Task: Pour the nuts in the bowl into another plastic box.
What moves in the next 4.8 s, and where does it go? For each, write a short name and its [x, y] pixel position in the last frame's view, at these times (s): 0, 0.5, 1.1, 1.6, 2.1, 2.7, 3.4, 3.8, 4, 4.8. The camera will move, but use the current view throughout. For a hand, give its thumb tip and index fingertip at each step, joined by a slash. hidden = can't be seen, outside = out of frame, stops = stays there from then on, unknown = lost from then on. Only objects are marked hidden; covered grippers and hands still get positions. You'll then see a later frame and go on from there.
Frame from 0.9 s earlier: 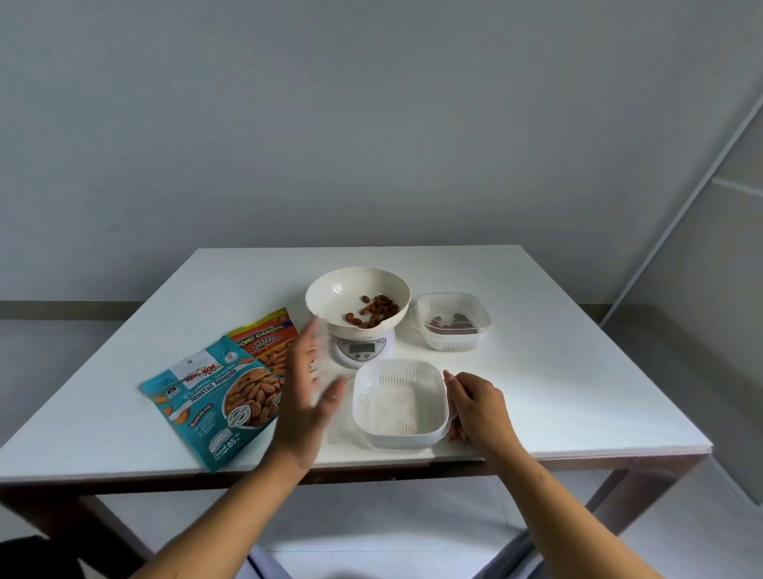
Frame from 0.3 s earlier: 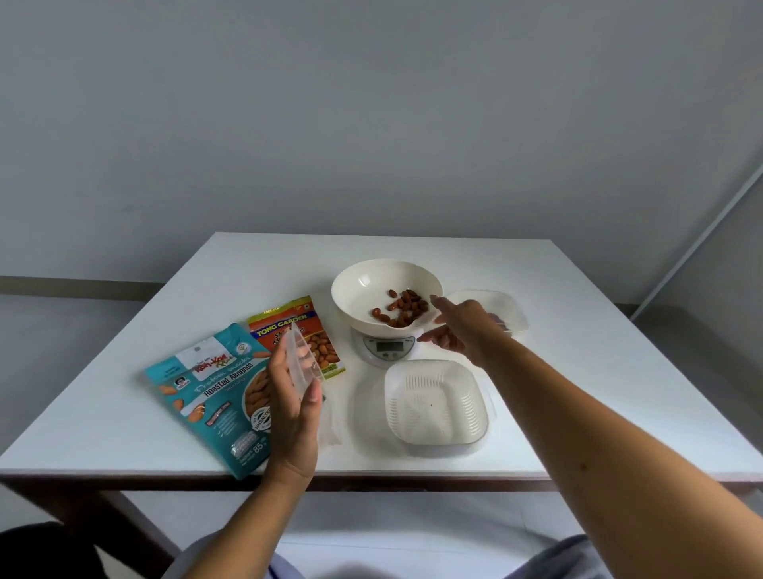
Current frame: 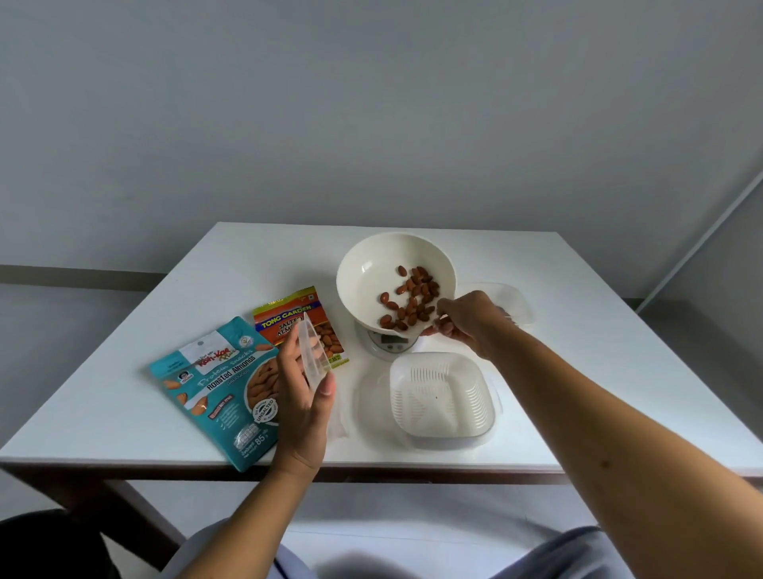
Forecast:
white bowl: [396, 284] [437, 310] [452, 294] [392, 284] stops
clear ribbed plastic box: [442, 399] [442, 399] [442, 399] [442, 399] [442, 399] [445, 410] [454, 411] [470, 405] [518, 401] [603, 334]
clear plastic lid: [317, 365] [325, 372] [330, 375] [330, 364] [333, 366] [426, 377] [454, 394] [468, 389] [514, 386] [597, 322]
bunch of almonds: [411, 300] [437, 355] [450, 415] [450, 415] [450, 415] [450, 415] [450, 415] [461, 404] [506, 403] [594, 340]
left hand: [332, 370]/[304, 321] [348, 372]/[303, 324] [364, 385]/[305, 324] [369, 384]/[309, 322] [368, 385]/[315, 324] [465, 430]/[435, 327] [503, 444]/[471, 347] [490, 428]/[455, 359] [524, 429]/[476, 362] [588, 377]/[566, 333]
right hand: [443, 311]/[440, 316] [488, 344]/[486, 321] [499, 312]/[498, 302] [446, 294]/[443, 294] [442, 289]/[445, 292] [490, 374]/[479, 381] [497, 380]/[491, 369] [521, 380]/[511, 377] [576, 383]/[567, 372] [646, 338]/[649, 333]

